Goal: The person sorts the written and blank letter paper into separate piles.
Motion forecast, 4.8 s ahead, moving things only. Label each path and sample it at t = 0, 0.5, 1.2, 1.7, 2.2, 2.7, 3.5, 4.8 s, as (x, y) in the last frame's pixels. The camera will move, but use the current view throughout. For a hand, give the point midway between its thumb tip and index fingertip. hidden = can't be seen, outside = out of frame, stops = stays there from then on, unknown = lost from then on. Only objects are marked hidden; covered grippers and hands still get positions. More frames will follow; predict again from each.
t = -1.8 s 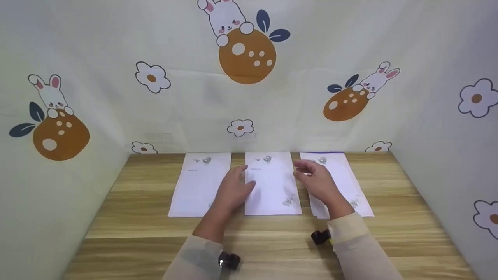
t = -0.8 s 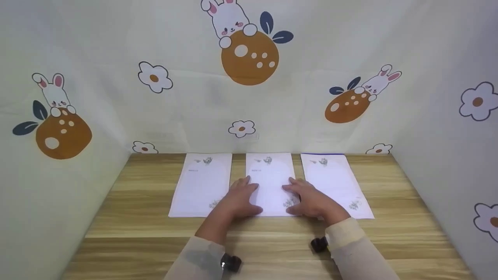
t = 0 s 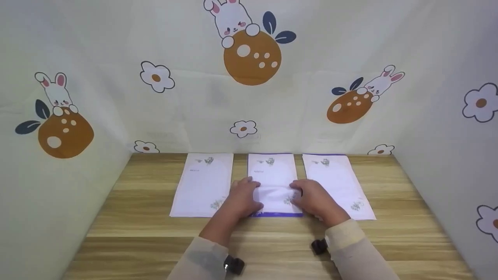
written white letter paper: (275, 183) (276, 183) (247, 180) (209, 184) (203, 185) (197, 186) stops
blue-bordered letter paper: (276, 215) (276, 215) (276, 215) (276, 215) (276, 215) (276, 215) (276, 215) (274, 183)
left hand: (258, 196) (253, 186) (224, 180) (188, 182) (182, 185) (206, 179) (252, 174) (260, 199)
right hand: (289, 194) (293, 184) (264, 180) (228, 185) (222, 189) (236, 186) (290, 178) (285, 199)

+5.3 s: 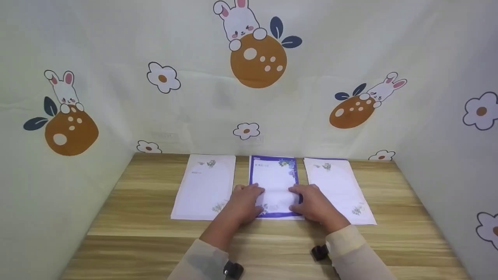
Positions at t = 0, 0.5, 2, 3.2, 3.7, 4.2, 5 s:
blue-bordered letter paper: (276, 186) (275, 186) (236, 181) (212, 189) stops
left hand: (261, 200) (259, 198) (211, 182) (186, 183) (226, 180) (253, 182) (258, 204)
right hand: (287, 200) (286, 200) (256, 186) (233, 188) (257, 183) (291, 182) (287, 205)

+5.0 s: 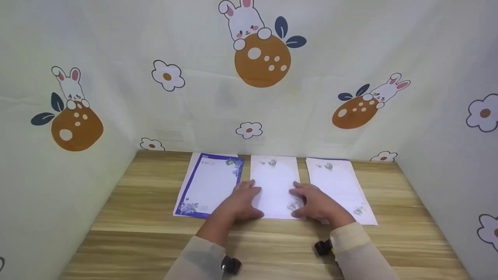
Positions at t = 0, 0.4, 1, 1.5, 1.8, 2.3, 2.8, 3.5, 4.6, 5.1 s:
blank white letter paper: (276, 186) (277, 185) (276, 185) (298, 182) (325, 182) (343, 188) (345, 184) stops
left hand: (260, 202) (259, 202) (258, 201) (277, 195) (304, 197) (323, 204) (314, 195) (262, 180) (260, 198) (258, 198)
right hand: (288, 204) (288, 200) (290, 197) (312, 190) (336, 191) (353, 191) (346, 188) (293, 174) (289, 205) (290, 200)

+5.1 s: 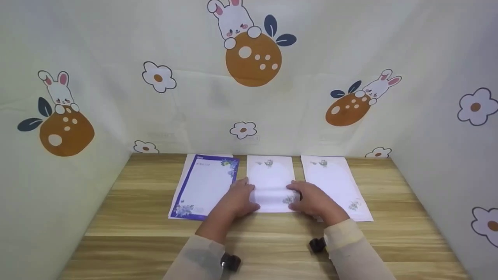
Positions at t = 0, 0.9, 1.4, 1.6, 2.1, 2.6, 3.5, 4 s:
blank white letter paper: (272, 184) (273, 186) (288, 181) (300, 180) (327, 184) (332, 185) stops
left hand: (254, 198) (250, 188) (264, 180) (275, 179) (301, 186) (313, 190) (281, 178) (246, 173)
right hand: (286, 199) (289, 189) (306, 182) (317, 182) (344, 184) (350, 188) (326, 175) (294, 165)

